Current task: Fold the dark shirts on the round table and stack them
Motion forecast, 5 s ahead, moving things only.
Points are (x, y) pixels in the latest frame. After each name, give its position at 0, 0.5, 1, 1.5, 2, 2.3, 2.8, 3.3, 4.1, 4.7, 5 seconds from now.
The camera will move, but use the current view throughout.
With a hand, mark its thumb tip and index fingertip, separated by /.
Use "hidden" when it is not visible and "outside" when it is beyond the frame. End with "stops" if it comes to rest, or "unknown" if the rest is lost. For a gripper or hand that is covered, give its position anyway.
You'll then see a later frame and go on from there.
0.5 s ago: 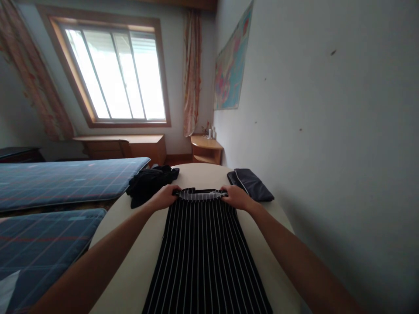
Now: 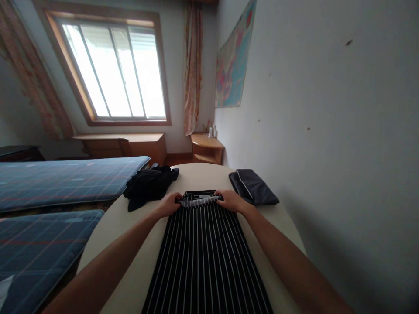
black shirt with white stripes: (203, 249) (204, 243) (204, 241) (205, 239) (198, 242) (198, 246) (199, 249) (203, 234) (208, 232) stops
left hand: (179, 204)/(184, 201) (182, 187)/(184, 185) (186, 187)/(184, 192) (201, 210)/(196, 196) (196, 234)/(200, 213) (189, 227)/(187, 209) (194, 226)/(194, 212) (187, 208)/(182, 199) (195, 220)/(192, 207) (200, 228)/(199, 211) (210, 242)/(211, 218)
right hand: (217, 201)/(214, 196) (217, 185)/(214, 184) (211, 187)/(211, 188) (208, 191)/(206, 187) (212, 206)/(217, 200) (220, 223)/(231, 223) (194, 222)/(196, 210) (206, 214)/(209, 204) (228, 209)/(229, 203) (237, 210)/(246, 215) (237, 210)/(242, 213)

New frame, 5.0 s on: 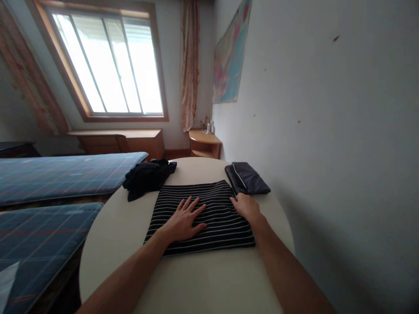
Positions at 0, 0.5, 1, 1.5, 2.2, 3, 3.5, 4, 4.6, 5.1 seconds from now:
black shirt with white stripes: (203, 217) (204, 218) (205, 218) (207, 221) (200, 219) (182, 225) (195, 226) (209, 226) (203, 234) (200, 236)
left hand: (206, 225)/(207, 205) (211, 229)/(210, 207) (208, 223)/(206, 204) (203, 222)/(204, 205) (170, 190)/(172, 193) (167, 187)/(167, 188) (178, 193)/(176, 187) (188, 202)/(188, 192) (197, 207)/(193, 193) (188, 197)/(188, 192)
right hand: (232, 198)/(236, 201) (229, 199)/(225, 191) (232, 197)/(227, 189) (236, 195)/(230, 189) (214, 178)/(206, 173) (159, 216)/(160, 198) (173, 220)/(169, 217) (204, 205)/(199, 199) (200, 209)/(202, 203) (203, 208)/(206, 197)

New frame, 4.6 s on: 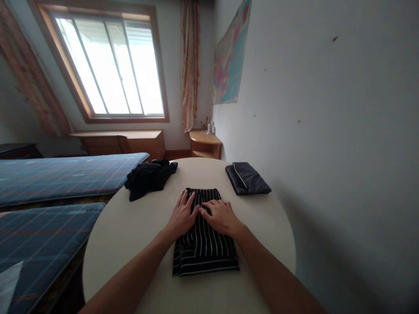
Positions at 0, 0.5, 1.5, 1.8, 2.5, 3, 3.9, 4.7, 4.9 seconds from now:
black shirt with white stripes: (204, 234) (202, 236) (200, 232) (201, 231) (209, 228) (214, 225) (233, 177) (244, 177) (244, 177)
left hand: (198, 207)/(194, 193) (189, 198)/(189, 192) (192, 205)/(187, 191) (201, 213)/(191, 198) (192, 202)/(186, 190) (200, 206)/(194, 192) (194, 209)/(187, 197) (194, 210)/(187, 197) unknown
right hand: (201, 209)/(203, 204) (204, 208)/(206, 197) (216, 200)/(219, 200) (218, 204)/(223, 210) (219, 200)/(224, 191) (221, 205)/(218, 190) (233, 164)/(227, 153) (254, 172)/(253, 168) (255, 169)/(252, 167)

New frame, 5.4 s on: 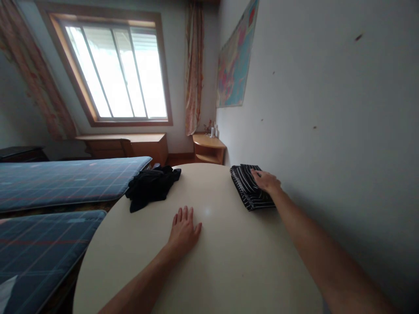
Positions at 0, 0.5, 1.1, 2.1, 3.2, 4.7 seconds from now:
plain black shirt: (153, 184) (153, 184) (153, 184) (197, 210) (210, 226) (212, 235)
left hand: (199, 224)/(191, 209) (177, 205)/(175, 197) (155, 197)/(144, 190) (194, 212)/(196, 199) (194, 209)/(198, 207) (188, 212)/(190, 200)
right hand: (252, 173)/(255, 173) (238, 183)/(235, 179) (216, 217)/(214, 209) (214, 222)/(212, 215) (220, 233)/(211, 219) (228, 207)/(223, 200)

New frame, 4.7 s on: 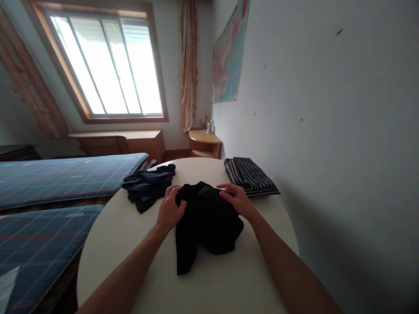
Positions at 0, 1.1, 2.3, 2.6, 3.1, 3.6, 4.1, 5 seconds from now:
plain black shirt: (206, 222) (199, 231) (207, 231) (209, 236) (214, 250) (223, 244) (216, 227) (210, 210)
left hand: (182, 199)/(184, 189) (185, 200)/(185, 194) (176, 192)/(177, 185) (177, 190)/(177, 180) (182, 192)/(182, 182) (180, 210)/(186, 201) (157, 180)/(161, 177) (182, 197)/(182, 190)
right hand: (219, 193)/(216, 188) (214, 209)/(214, 208) (216, 202)/(219, 197) (213, 214)/(219, 217) (211, 209)/(209, 207) (222, 191)/(221, 190) (228, 173)/(224, 172) (194, 207)/(197, 202)

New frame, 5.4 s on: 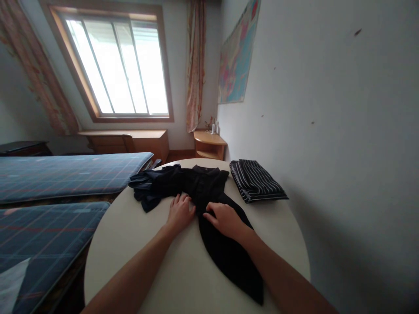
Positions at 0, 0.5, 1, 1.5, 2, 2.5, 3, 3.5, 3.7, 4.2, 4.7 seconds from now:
plain black shirt: (215, 208) (219, 198) (213, 194) (214, 192) (213, 192) (212, 192) (209, 193) (204, 194) (203, 195) (199, 194) (199, 195)
left hand: (194, 207)/(192, 200) (201, 210)/(202, 198) (199, 212)/(205, 197) (204, 213)/(206, 201) (198, 207)/(201, 206) (195, 202)/(197, 204) (171, 187)/(173, 185) (185, 200)/(177, 183) (181, 203)/(176, 185) (165, 183)/(160, 174) (168, 194)/(163, 180)
right hand: (205, 213)/(208, 212) (234, 192)/(229, 189) (223, 203)/(221, 200) (242, 189)/(240, 184) (242, 188)/(239, 182) (240, 189)/(237, 183) (242, 187)/(239, 182) (225, 199)/(224, 193) (218, 219)/(218, 211) (232, 193)/(232, 191) (241, 187)/(239, 183)

